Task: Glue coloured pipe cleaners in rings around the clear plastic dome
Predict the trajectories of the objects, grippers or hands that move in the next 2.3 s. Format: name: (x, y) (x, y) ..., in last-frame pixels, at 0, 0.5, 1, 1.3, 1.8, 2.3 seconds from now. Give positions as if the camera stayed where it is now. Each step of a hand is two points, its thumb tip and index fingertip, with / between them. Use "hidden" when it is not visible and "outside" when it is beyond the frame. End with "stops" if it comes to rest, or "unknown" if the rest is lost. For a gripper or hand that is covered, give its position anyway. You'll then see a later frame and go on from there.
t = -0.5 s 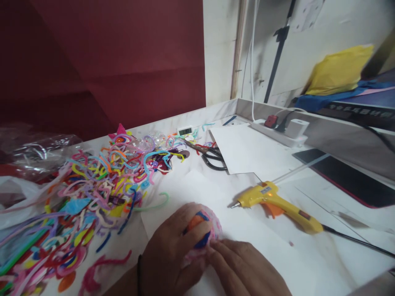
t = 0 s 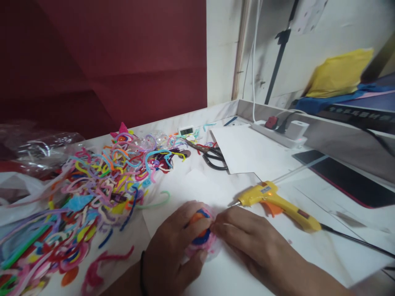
left hand: (204, 249)/(215, 224) (203, 249)/(216, 225) (203, 247)/(216, 229) (204, 244)/(214, 227) (205, 244)/(212, 215) (204, 244)/(211, 216)
right hand: (222, 235)/(210, 238) (218, 239)/(210, 239) (219, 245)/(210, 240) (223, 246)/(208, 240) (227, 241)/(213, 242) (229, 256)/(208, 231)

